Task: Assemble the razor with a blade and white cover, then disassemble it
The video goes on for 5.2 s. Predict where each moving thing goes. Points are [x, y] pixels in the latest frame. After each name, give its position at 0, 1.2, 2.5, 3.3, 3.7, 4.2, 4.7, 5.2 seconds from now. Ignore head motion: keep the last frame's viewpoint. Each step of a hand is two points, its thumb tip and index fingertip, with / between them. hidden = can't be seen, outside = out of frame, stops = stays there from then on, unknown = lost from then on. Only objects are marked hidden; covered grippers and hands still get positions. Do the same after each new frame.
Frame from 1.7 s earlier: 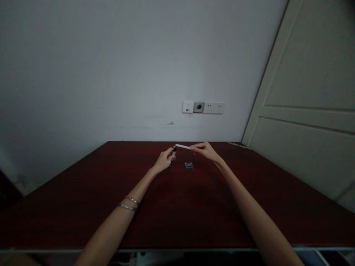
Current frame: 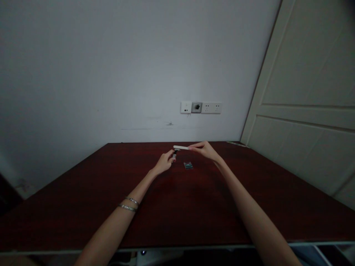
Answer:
white toothbrush: [185, 149] [189, 146] [184, 152] [183, 151] [184, 152] [178, 159] [184, 155] [188, 155]
right hand: [191, 149]/[188, 150] [191, 147]/[190, 146] [184, 152]/[183, 159] [183, 155]/[182, 162] [184, 155]/[182, 162] [180, 159]/[179, 166] [184, 157]/[182, 164] [188, 157]/[186, 163]

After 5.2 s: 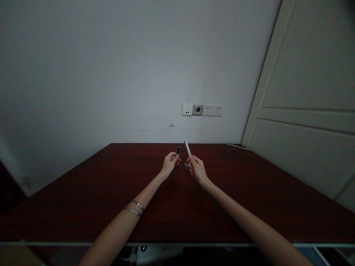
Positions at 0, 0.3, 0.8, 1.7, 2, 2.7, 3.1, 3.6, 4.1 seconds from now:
white toothbrush: [190, 154] [185, 154] [183, 160] [190, 148] [186, 147] [185, 159] [185, 160] [183, 161] [183, 156]
right hand: [189, 157]/[188, 163] [185, 157]/[184, 164] [184, 161]/[183, 168] [193, 149]/[194, 154] [190, 149]/[192, 154] [185, 160]/[185, 167] [184, 162]/[184, 169] stops

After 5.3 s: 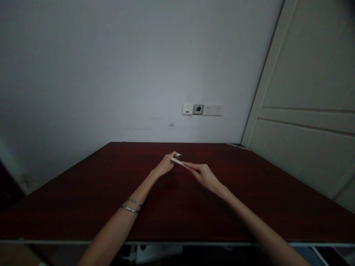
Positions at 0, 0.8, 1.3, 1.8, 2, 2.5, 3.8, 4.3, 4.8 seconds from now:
white toothbrush: [183, 164] [187, 160] [187, 155] [184, 157] [186, 157] [185, 149] [187, 166] [186, 177] [187, 177]
left hand: [176, 160]/[180, 159] [177, 160]/[181, 159] [183, 159]/[185, 154] [183, 160]/[185, 156] [183, 160]/[185, 156] [180, 158]/[181, 155] [176, 156]/[177, 155] [178, 159]/[180, 157] [179, 160]/[180, 159]
right hand: [190, 166]/[184, 159] [190, 166]/[184, 160] [190, 160]/[187, 152] [186, 162]/[184, 152] [186, 162]/[185, 153] [191, 158]/[185, 149] [192, 168]/[186, 167] [188, 178]/[184, 178] [189, 170]/[186, 168]

